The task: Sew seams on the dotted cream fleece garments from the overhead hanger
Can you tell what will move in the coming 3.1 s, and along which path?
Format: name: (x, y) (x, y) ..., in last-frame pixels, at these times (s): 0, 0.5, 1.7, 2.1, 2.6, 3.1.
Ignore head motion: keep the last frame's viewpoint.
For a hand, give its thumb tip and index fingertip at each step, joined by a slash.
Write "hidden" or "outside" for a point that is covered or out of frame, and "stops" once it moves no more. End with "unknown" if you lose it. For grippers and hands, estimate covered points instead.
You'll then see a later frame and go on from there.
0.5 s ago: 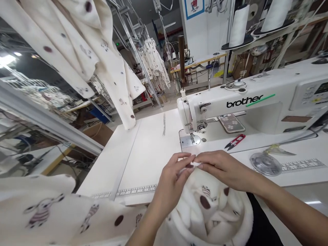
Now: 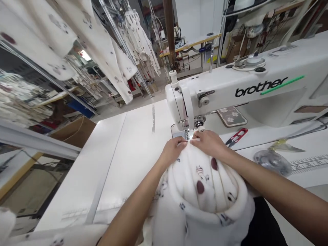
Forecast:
dotted cream fleece garment: (200, 195) (201, 186) (200, 179) (201, 183) (201, 182) (201, 181)
left hand: (186, 143)/(187, 146) (183, 138)/(186, 139) (180, 136)/(183, 137) stops
right hand: (192, 141)/(194, 143) (194, 136)/(195, 138) (195, 134)/(195, 137) (196, 132)/(195, 134) (194, 131)/(193, 134) (195, 128)/(194, 133)

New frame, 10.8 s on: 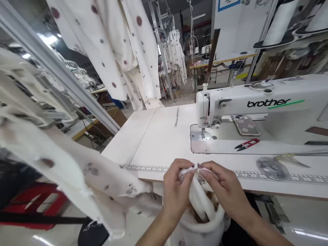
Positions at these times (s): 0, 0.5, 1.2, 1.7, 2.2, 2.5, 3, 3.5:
dotted cream fleece garment: (200, 208) (205, 173) (206, 170) (207, 164) (207, 167) (209, 170) (208, 171) (206, 171)
left hand: (192, 170)/(192, 167) (206, 140)/(203, 139) (201, 134)/(202, 136) (199, 133)/(201, 134) (198, 132)/(200, 134) (198, 132)/(201, 134) (198, 131)/(199, 133) (198, 130)/(199, 131)
right hand: (203, 173)/(199, 176) (208, 139)/(209, 142) (209, 134)/(209, 135) (211, 135)/(209, 135) (212, 134)/(209, 136) (211, 133)/(210, 135) (210, 131)/(209, 134) (209, 130)/(208, 133)

